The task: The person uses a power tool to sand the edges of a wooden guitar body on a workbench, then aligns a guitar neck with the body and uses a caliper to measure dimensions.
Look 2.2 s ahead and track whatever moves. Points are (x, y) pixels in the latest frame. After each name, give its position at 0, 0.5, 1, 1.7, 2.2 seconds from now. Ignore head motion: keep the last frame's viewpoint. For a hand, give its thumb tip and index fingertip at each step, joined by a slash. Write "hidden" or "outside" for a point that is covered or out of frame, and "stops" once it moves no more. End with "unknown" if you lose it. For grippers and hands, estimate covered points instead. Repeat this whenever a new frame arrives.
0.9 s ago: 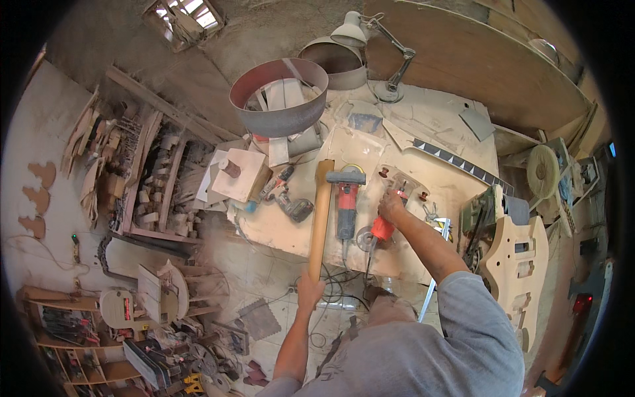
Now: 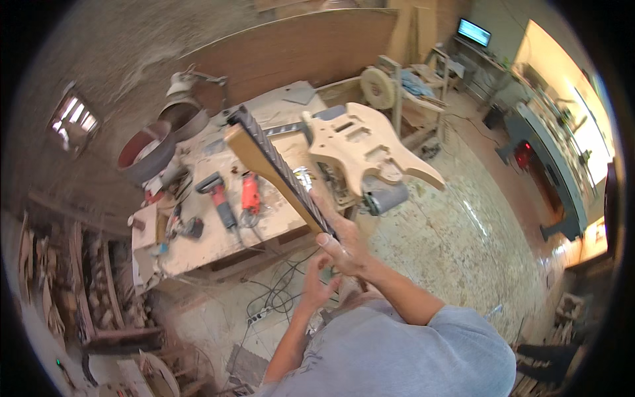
wooden guitar neck with dark fretboard: (293, 189) (457, 186) (462, 186) (451, 193) (434, 201)
left hand: (337, 274)/(325, 256) (348, 178)/(349, 170) (318, 176)/(318, 170) (390, 185)/(389, 180) (377, 191)/(373, 195)
right hand: (316, 237)/(315, 193) (452, 218)/(464, 192) (463, 208)/(468, 191) (452, 222)/(460, 200) (438, 235)/(449, 206)

